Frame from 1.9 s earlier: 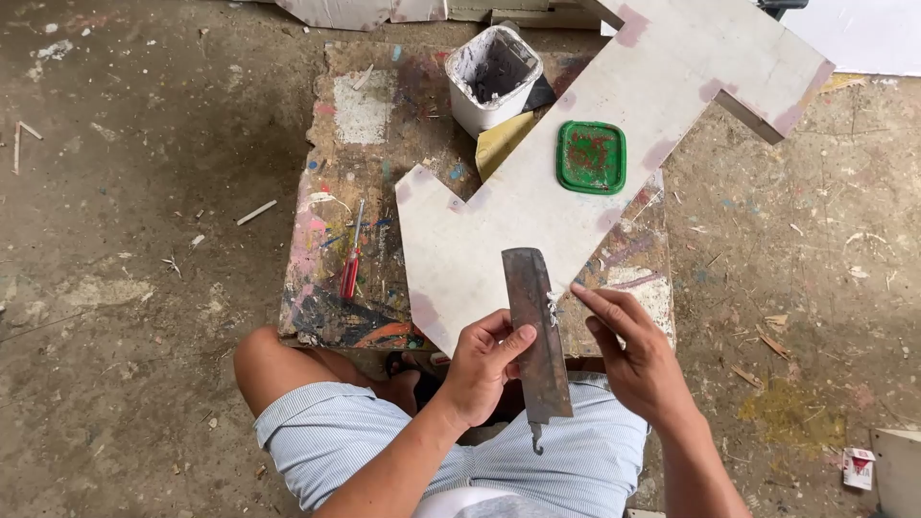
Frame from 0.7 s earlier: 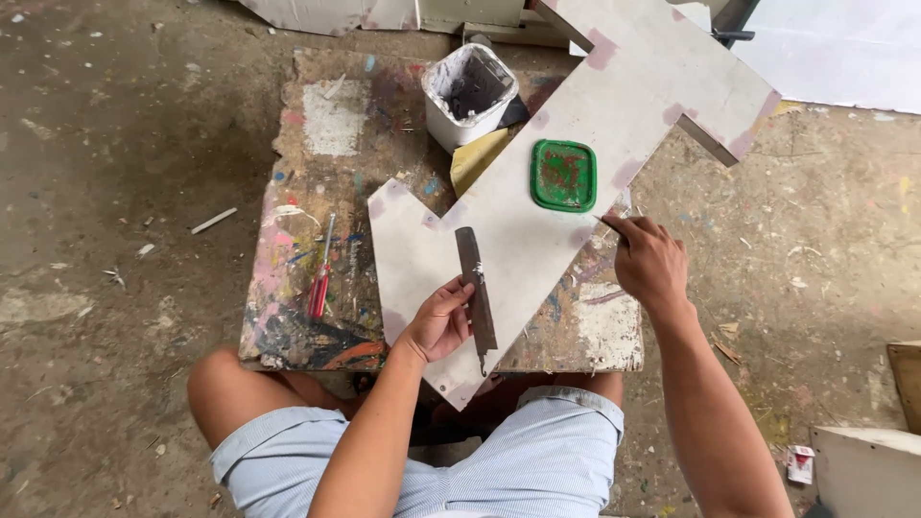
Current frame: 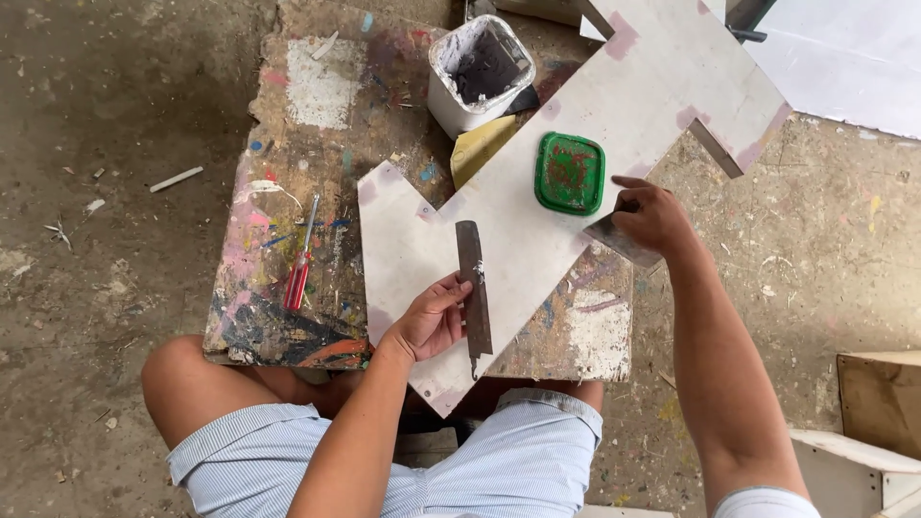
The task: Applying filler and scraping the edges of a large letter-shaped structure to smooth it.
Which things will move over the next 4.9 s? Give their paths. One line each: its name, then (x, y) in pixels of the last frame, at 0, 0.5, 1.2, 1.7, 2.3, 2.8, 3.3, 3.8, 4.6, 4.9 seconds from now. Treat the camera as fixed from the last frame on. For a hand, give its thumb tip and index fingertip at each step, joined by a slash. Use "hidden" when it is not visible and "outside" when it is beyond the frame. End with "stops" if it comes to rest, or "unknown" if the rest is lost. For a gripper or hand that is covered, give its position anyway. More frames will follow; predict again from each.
long narrow metal blade with hooked tang: (473, 289) (475, 289) (469, 286) (489, 280) (486, 282) (492, 291) (491, 293) (441, 291) (450, 278) (457, 276)
rectangular metal scraper: (627, 237) (601, 253) (575, 308) (568, 299) (562, 295) (552, 301) (536, 287) (552, 325) (525, 316) (538, 328)
green square plastic lid: (570, 174) (559, 180) (525, 228) stops
left hand: (470, 283)/(474, 279) (470, 283)/(476, 278) (468, 279)/(472, 271) (490, 276)/(490, 271) (489, 277)/(488, 272) (495, 285)/(492, 284) (493, 287)/(492, 288) (443, 281)/(438, 278) (450, 276)/(448, 267) (455, 273)/(458, 259)
right hand: (615, 221)/(614, 219) (587, 235)/(583, 239) (567, 292)/(565, 287) (555, 275)/(550, 270) (551, 271)/(548, 267) (556, 297)/(533, 269) (541, 308)/(508, 281) (531, 261)/(519, 263) (487, 260)/(487, 253) (501, 273)/(496, 262)

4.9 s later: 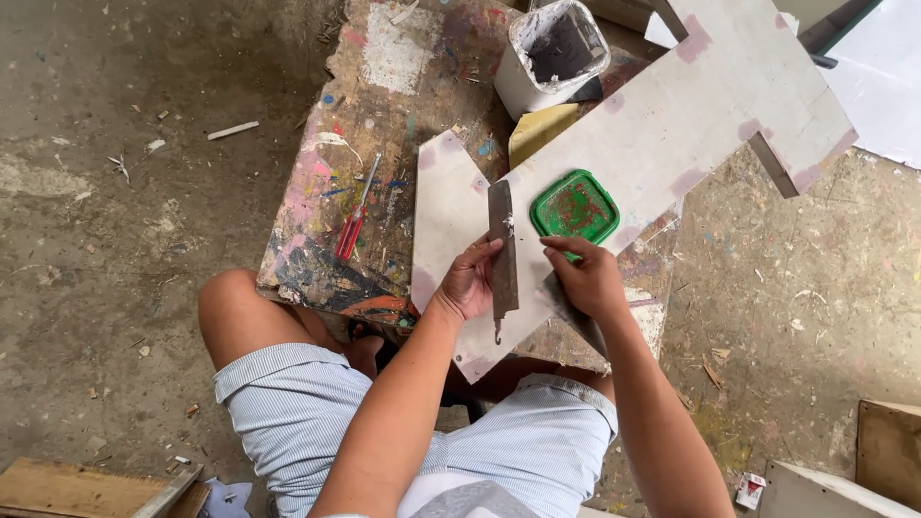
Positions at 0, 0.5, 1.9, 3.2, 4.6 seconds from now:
long narrow metal blade with hooked tang: (502, 249) (504, 248) (523, 254) stops
rectangular metal scraper: (576, 309) (564, 304) (569, 315) (598, 235) (605, 245)
left hand: (501, 245)/(506, 232) (501, 245)/(506, 232) (521, 245)/(522, 244) (525, 241)/(530, 232) (525, 240)/(533, 229)
right hand: (547, 251)/(543, 240) (534, 255)/(524, 241) (553, 258)/(537, 225) (593, 231)/(576, 216) (599, 246)/(576, 238)

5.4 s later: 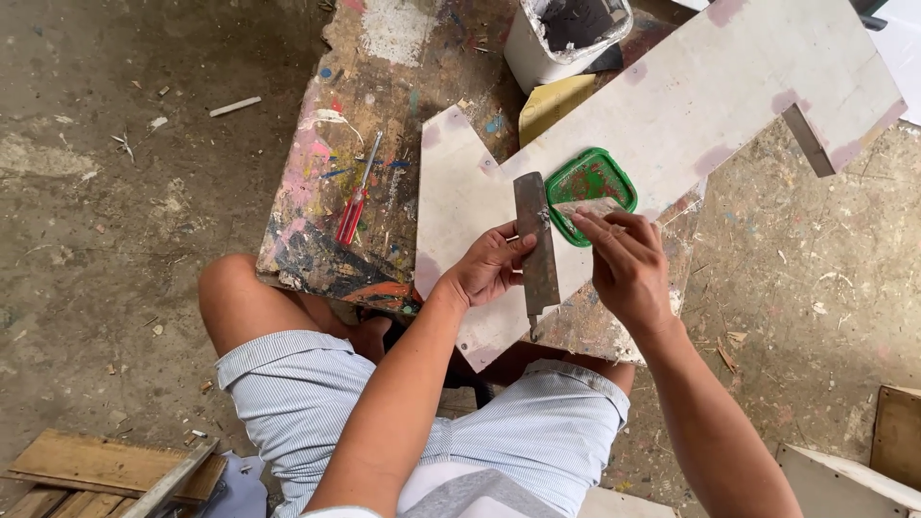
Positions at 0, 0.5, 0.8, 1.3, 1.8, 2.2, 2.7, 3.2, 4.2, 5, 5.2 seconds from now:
rectangular metal scraper: (594, 213) (616, 219) (662, 198) (661, 184) (643, 184) (660, 181) (658, 191) (658, 164) (622, 104) (588, 241) (582, 252)
left hand: (535, 236)/(539, 231) (533, 237)/(535, 235) (539, 226)/(540, 222) (538, 229)/(547, 215) (538, 227)/(547, 213) (538, 227)/(547, 212) (536, 227)/(545, 213) (538, 228)/(546, 212) (538, 223)/(540, 213) (538, 237)/(539, 226) (535, 240)/(537, 231)
right hand: (600, 233)/(569, 217) (608, 249)/(571, 232) (650, 210)/(622, 191) (613, 187)/(595, 172) (609, 194)/(586, 184) (617, 190)/(600, 180) (638, 198)/(613, 189) (651, 166)/(623, 167) (614, 134)/(580, 137) (597, 244)/(592, 224) (572, 253)/(560, 239)

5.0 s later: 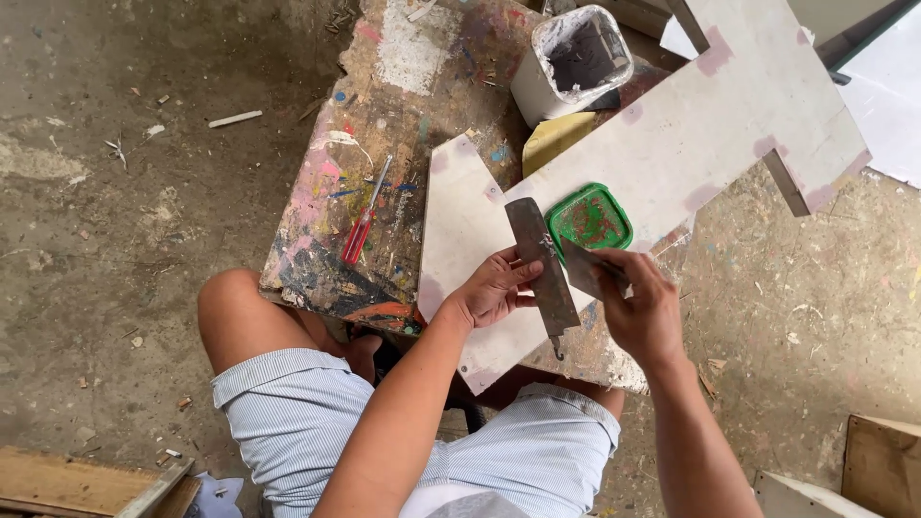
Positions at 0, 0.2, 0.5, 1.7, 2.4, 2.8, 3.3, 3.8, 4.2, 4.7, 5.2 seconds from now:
long narrow metal blade with hooked tang: (543, 266) (541, 269) (541, 272) (502, 347) (514, 362) (520, 371) (524, 385) (515, 341) (525, 338) (547, 362) (514, 373)
rectangular metal scraper: (593, 270) (590, 282) (592, 277) (562, 365) (582, 369) (599, 382) (605, 371) (608, 407) (585, 416) (577, 411) (635, 388)
left hand: (544, 264)/(545, 254) (541, 267)/(542, 258) (539, 268)/(540, 262) (506, 357)/(511, 337) (519, 370)/(524, 347) (524, 375)/(532, 348) (524, 386)/(537, 365) (516, 358)/(512, 363) (531, 364)/(504, 384) (552, 395)/(547, 364) (514, 369)/(519, 357)
right hand: (601, 274)/(598, 255) (580, 283)/(569, 269) (572, 297)/(561, 285) (549, 389)/(540, 346) (576, 406)/(547, 353) (602, 414)/(554, 373) (591, 405)/(567, 378) (630, 409)/(619, 378) (603, 410)/(604, 374) (596, 393)/(606, 366) (685, 399)/(675, 367)

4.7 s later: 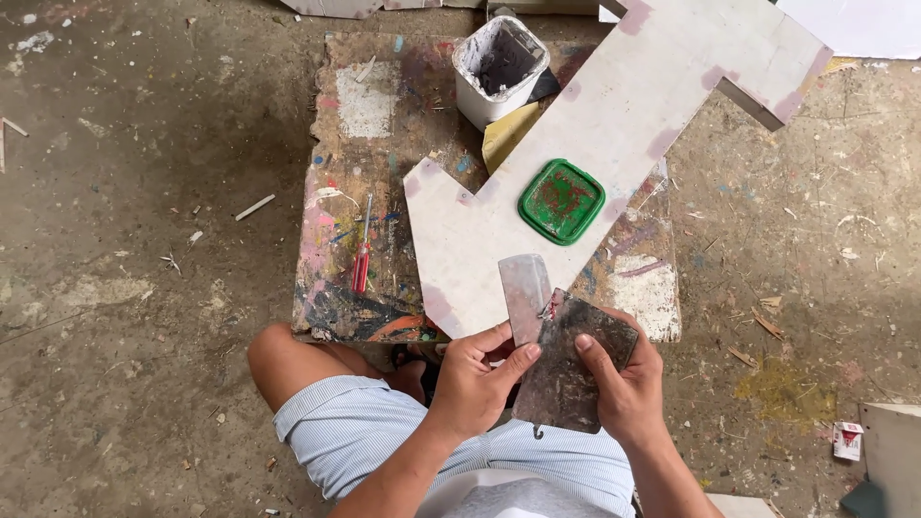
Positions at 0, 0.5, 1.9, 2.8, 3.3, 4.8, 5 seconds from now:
long narrow metal blade with hooked tang: (530, 324) (504, 341) (514, 327) (518, 339) (510, 333) (503, 309) (497, 310)
rectangular metal scraper: (574, 363) (620, 328) (582, 334) (596, 331) (588, 337) (581, 318) (572, 310)
left hand: (537, 349)/(534, 327) (499, 336)/(507, 327) (511, 322)/(519, 323) (512, 327)/(519, 336) (508, 328)/(514, 340) (501, 303)/(499, 332) (493, 305)/(483, 341)
right hand: (584, 340)/(592, 316) (663, 323)/(652, 298) (587, 366)/(538, 333) (596, 367)/(543, 346) (594, 375)/(541, 346) (598, 373)/(530, 322) (590, 362)/(524, 315)

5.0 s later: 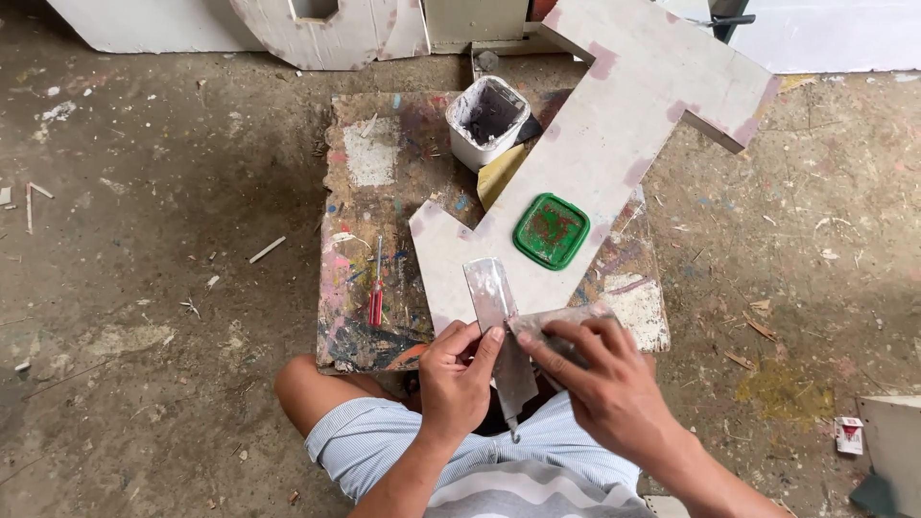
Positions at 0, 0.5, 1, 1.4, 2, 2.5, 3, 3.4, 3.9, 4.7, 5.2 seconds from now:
long narrow metal blade with hooked tang: (501, 335) (489, 335) (501, 353) (492, 352) (489, 354) (493, 353) (483, 337) (501, 321) (489, 320) (344, 322) (336, 345)
rectangular metal scraper: (564, 331) (557, 328) (560, 314) (566, 316) (574, 306) (581, 309) (595, 313) (570, 335) (576, 395) (571, 360) (562, 357)
left hand: (497, 331)/(491, 362) (484, 331)/(476, 363) (487, 340)/(499, 342) (477, 341)/(482, 350) (475, 341)/(478, 350) (481, 340)/(484, 350) (472, 329)/(473, 337) (496, 325)/(498, 325) (478, 317)/(486, 322) (330, 322)/(329, 308) (321, 349)/(322, 363)
right hand: (583, 374)/(523, 339) (559, 364)/(517, 333) (574, 356)/(524, 353) (572, 352)/(527, 345) (584, 355)/(530, 345) (587, 355)/(535, 344) (606, 348)/(553, 333) (581, 332)/(566, 295) (561, 380)/(550, 383) (544, 306)/(530, 310) (551, 315)/(531, 279)

